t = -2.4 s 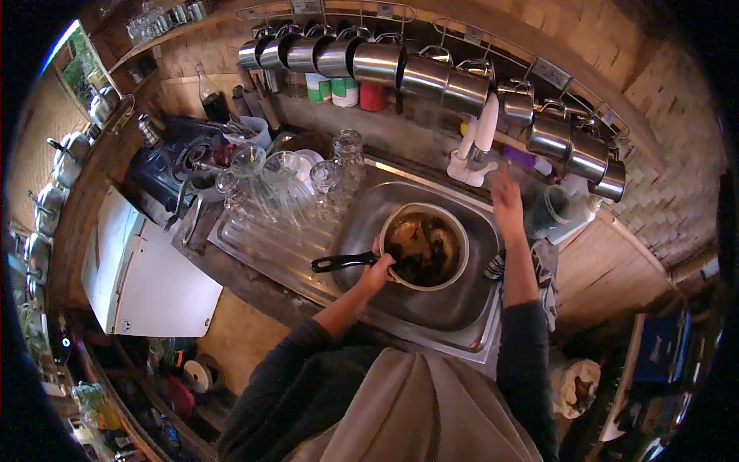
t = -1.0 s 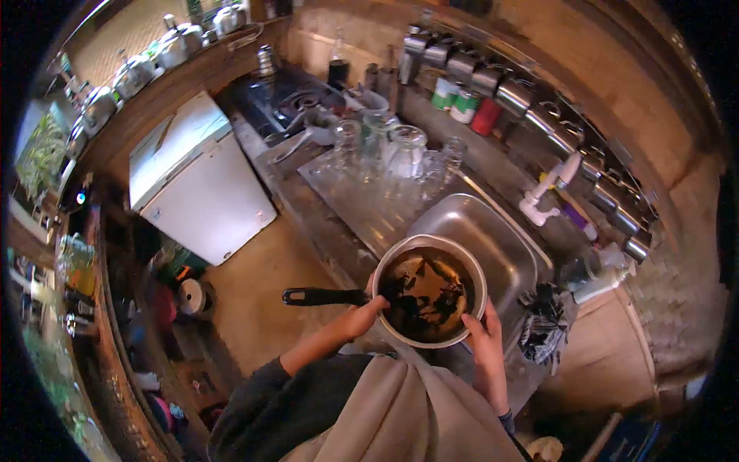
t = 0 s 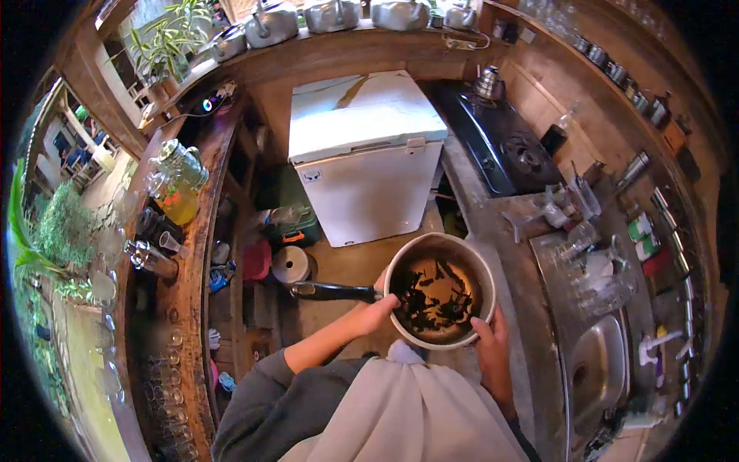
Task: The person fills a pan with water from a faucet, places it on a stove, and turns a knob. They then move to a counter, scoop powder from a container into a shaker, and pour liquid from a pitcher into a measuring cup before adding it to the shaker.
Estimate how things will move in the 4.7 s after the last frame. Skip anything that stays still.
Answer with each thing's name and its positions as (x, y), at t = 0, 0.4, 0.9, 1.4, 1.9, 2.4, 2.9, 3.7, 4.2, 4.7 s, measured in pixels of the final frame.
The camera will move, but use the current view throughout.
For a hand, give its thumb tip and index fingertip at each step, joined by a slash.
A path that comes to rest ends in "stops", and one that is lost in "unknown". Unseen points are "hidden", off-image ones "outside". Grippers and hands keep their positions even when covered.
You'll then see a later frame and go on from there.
saucepan with black handle: (439, 291) (434, 217) (469, 157) (495, 141) (525, 137) (539, 144) stops
left hand: (391, 305)/(395, 290) (394, 225)/(397, 209) (440, 155)/(438, 134) (479, 122)/(478, 116) (511, 121)/(514, 118) (529, 125)/(531, 125) (531, 129)/(533, 130) (511, 134)/(508, 131) (488, 160)/(480, 159) (489, 162)/(482, 162)
right hand: (476, 318)/(483, 294) (469, 233)/(473, 215) (496, 172)/(499, 163) (509, 157)/(520, 159) (535, 149)/(545, 152) (548, 158)/(557, 160) (549, 160)/(559, 163) (530, 165)/(535, 165) (525, 166)/(527, 166) (527, 172)/(523, 171)

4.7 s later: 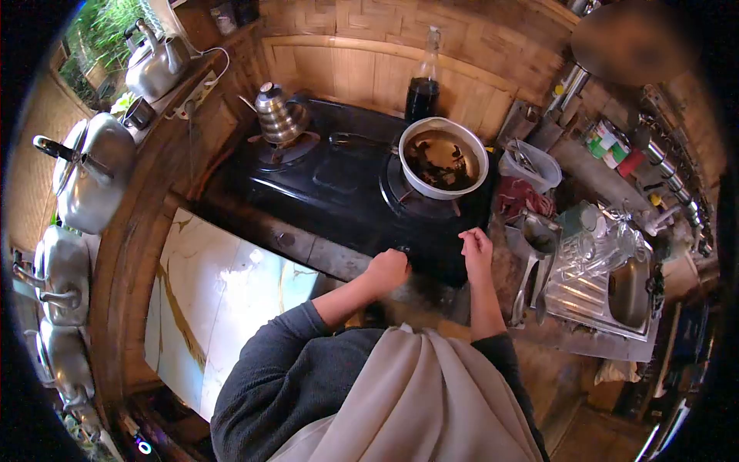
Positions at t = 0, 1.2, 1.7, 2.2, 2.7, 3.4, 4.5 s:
black stove knob: (402, 252) (402, 255) (404, 256) (403, 256) (419, 268) hidden hidden
left hand: (409, 264)/(397, 266) (406, 254)/(407, 269) (405, 253)/(412, 267) (406, 255)/(414, 269) (451, 304)/(446, 323) (554, 440)/(546, 443) outside
right hand: (467, 230)/(461, 234) (468, 233)/(463, 237) (467, 234)/(462, 238) (470, 231)/(464, 234) (478, 325)/(472, 318) (543, 456)/(541, 452) outside

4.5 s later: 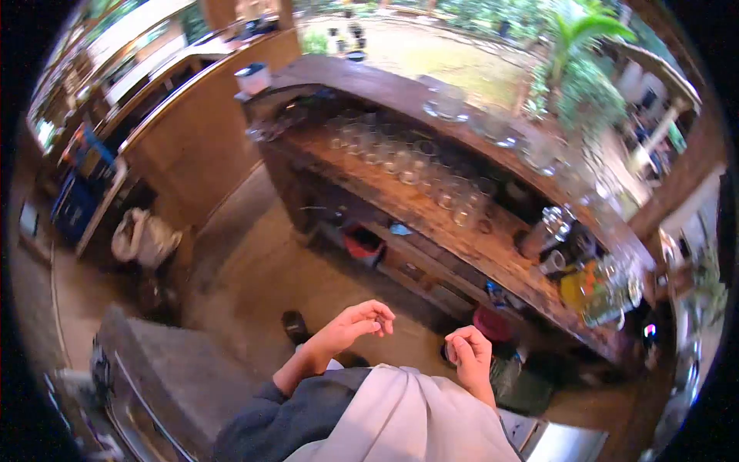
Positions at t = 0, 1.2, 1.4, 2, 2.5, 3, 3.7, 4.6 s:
steel shaker cup: (537, 239) (537, 239) (537, 239) (544, 234) (523, 243) (477, 235) (441, 215) (420, 220)
steel shaker lid: (558, 221) (558, 221) (558, 221) (556, 219) (537, 229) (513, 209) (481, 194) (501, 189)
left hand: (377, 322)/(390, 317) (438, 173)/(444, 175) (440, 171)/(446, 175) (466, 190)/(471, 194) (491, 234)/(501, 214) (479, 242)/(501, 200) (446, 217)/(455, 171) (423, 205)/(427, 156)
right hand: (454, 336)/(448, 338) (507, 224)/(509, 220) (533, 205)/(565, 187) (540, 220)/(572, 202) (525, 235)/(555, 209) (494, 224)/(541, 179) (484, 173)/(491, 170) (510, 165)/(512, 158)

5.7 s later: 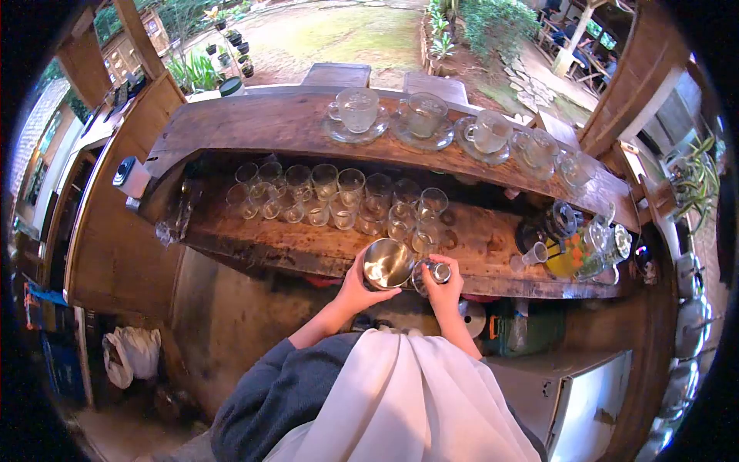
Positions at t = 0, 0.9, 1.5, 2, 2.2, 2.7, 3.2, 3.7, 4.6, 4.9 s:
steel shaker cup: (387, 264) (323, 252) (249, 250) (186, 231) (177, 222) (177, 211) (187, 205) (163, 197) stops
steel shaker lid: (432, 275) (363, 262) (285, 250) (217, 232) (198, 225) (193, 224) (192, 217) (153, 216) stops
long metal spoon: (184, 201) (184, 201) (184, 201) (184, 201) (184, 201) (184, 201) (184, 201) (184, 201) (171, 212) (159, 222)
left hand: (397, 289)/(374, 246) (331, 279)/(321, 230) (255, 275)/(251, 229) (189, 252)/(194, 212) (178, 243)/(183, 204) (183, 231)/(175, 197) (192, 226)/(181, 197) (145, 227)/(134, 207) (129, 217)/(124, 214) (118, 209)/(113, 206)
right hand: (424, 265)/(436, 257) (358, 259)/(367, 251) (289, 248)/(296, 240) (228, 228)/(234, 224) (211, 226)/(217, 218) (206, 225)/(214, 215) (206, 222)/(215, 207) (163, 238)/(164, 226) (164, 220)/(168, 221) (157, 226)/(158, 224)

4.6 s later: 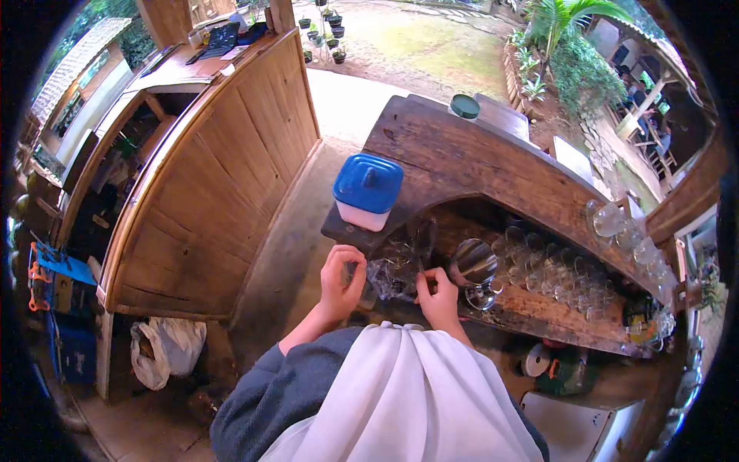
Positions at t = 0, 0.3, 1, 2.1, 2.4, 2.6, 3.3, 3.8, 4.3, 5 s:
long metal spoon: (419, 261) (424, 282) (438, 223) hidden hidden hidden (508, 275) (468, 250) (463, 232) (465, 238)
plastic container of orange powder: (364, 210) (364, 210) (375, 209) (437, 220) (450, 229) (438, 235) (424, 246) (426, 249) stops
blue container lid: (367, 182) (367, 182) (374, 185) (369, 192) (402, 254) (406, 268) (394, 218) stops
left hand: (362, 263)/(361, 259) (360, 253)/(358, 249) (392, 209)/(368, 150) (368, 203)/(376, 169) (392, 225)/(432, 215) (407, 238)/(442, 221) (399, 254)/(427, 218) (384, 230)/(425, 223) (398, 232)/(429, 221) unknown
right hand: (419, 274)/(423, 275) (438, 293)/(444, 291) (434, 231)/(433, 204) (441, 266)/(482, 204) (455, 276)/(496, 209) (444, 283)/(482, 216) (534, 239)/(516, 235) (504, 239)/(499, 229) (486, 227)/(491, 214) (495, 229)/(499, 222)

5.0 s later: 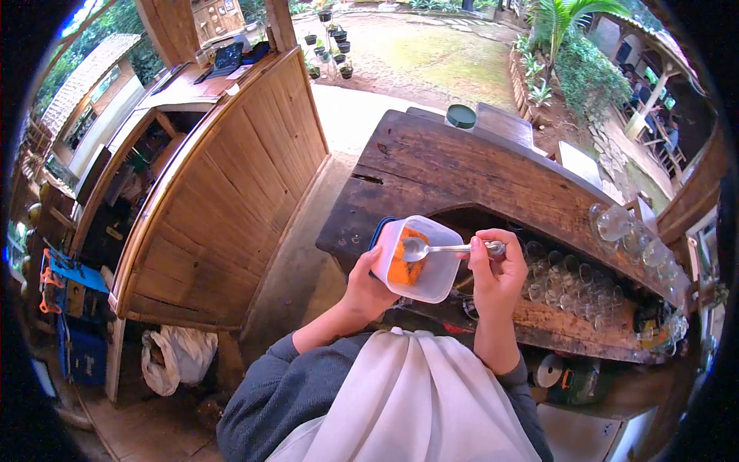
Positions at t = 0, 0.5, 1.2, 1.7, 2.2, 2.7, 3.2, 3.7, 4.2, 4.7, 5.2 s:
long metal spoon: (448, 248) (450, 255) (448, 254) (448, 255) (443, 258) (503, 263) (512, 280) (510, 257) (476, 216) (468, 217) (491, 217)
plastic container of orange powder: (421, 258) (422, 257) (422, 255) (420, 255) (417, 255) (375, 225) (376, 221) (389, 240) (406, 265) (413, 268) (430, 277)
blue container lid: (381, 231) (382, 231) (380, 229) (379, 230) (375, 230) (333, 217) (336, 218) hidden hidden hidden (386, 244)
right hand: (474, 239)/(479, 231) (481, 245)/(481, 239) (479, 245)/(481, 236) (481, 245)/(482, 239) (477, 245)/(478, 239) (535, 262)/(535, 258) (530, 297)/(537, 292) (515, 293)/(517, 286) (424, 303)/(458, 247) (408, 306)/(453, 244) (418, 319)/(471, 254)

